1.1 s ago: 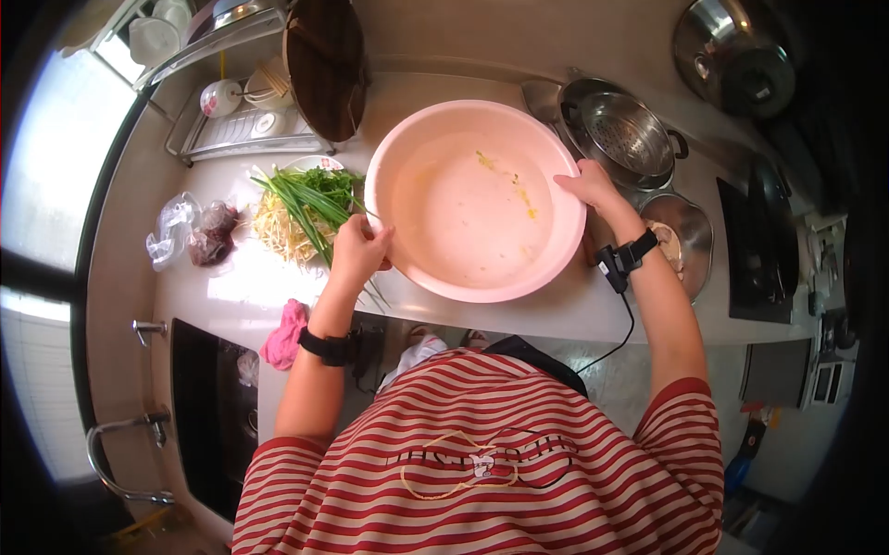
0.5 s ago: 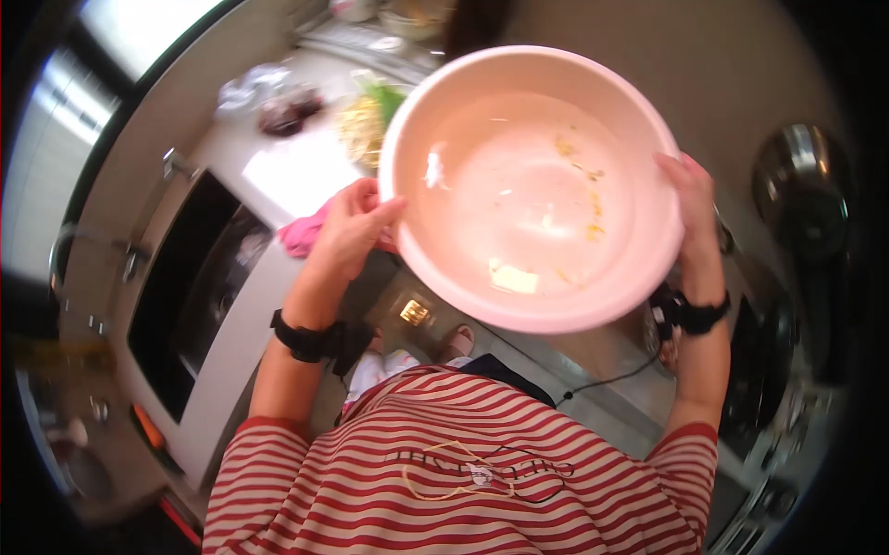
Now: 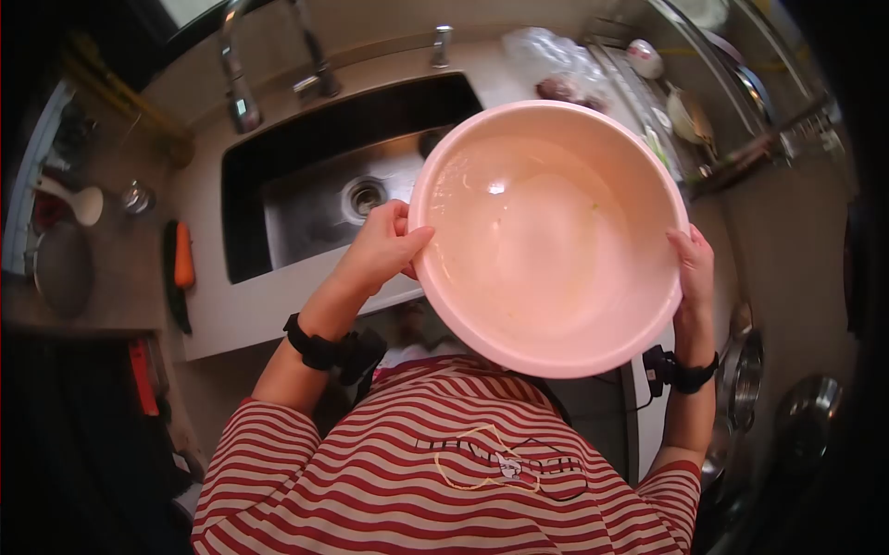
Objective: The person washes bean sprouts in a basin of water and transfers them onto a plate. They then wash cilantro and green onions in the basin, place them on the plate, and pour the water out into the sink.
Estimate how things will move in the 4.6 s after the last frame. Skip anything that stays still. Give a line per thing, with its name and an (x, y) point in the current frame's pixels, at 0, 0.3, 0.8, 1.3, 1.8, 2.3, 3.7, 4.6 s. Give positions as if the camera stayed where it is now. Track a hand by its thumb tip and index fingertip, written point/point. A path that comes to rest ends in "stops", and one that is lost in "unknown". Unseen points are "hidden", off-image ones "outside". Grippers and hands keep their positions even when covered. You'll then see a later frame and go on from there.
pink plastic basin: (549, 239) (389, 195) (312, 187) (304, 187) (313, 149) (324, 137) (315, 132) (368, 135)
plate of bean sprouts and greens: (656, 147) (656, 147) (656, 147) (656, 147) (656, 147) (656, 147) (656, 147) (657, 199)
left hand: (435, 224)/(430, 217) (299, 221)/(303, 218) (256, 234)/(263, 228) (268, 238)/(273, 232) (337, 228)/(340, 226) (352, 216)/(362, 217) (339, 203)/(377, 195) (392, 227)/(424, 213)
right hand: (672, 226)/(667, 219) (491, 140)/(491, 140) (365, 98)/(372, 100) (307, 80)/(317, 84) (251, 46)/(256, 49) (246, 70)/(254, 53) (492, 170)/(488, 131) (678, 225)/(676, 221)

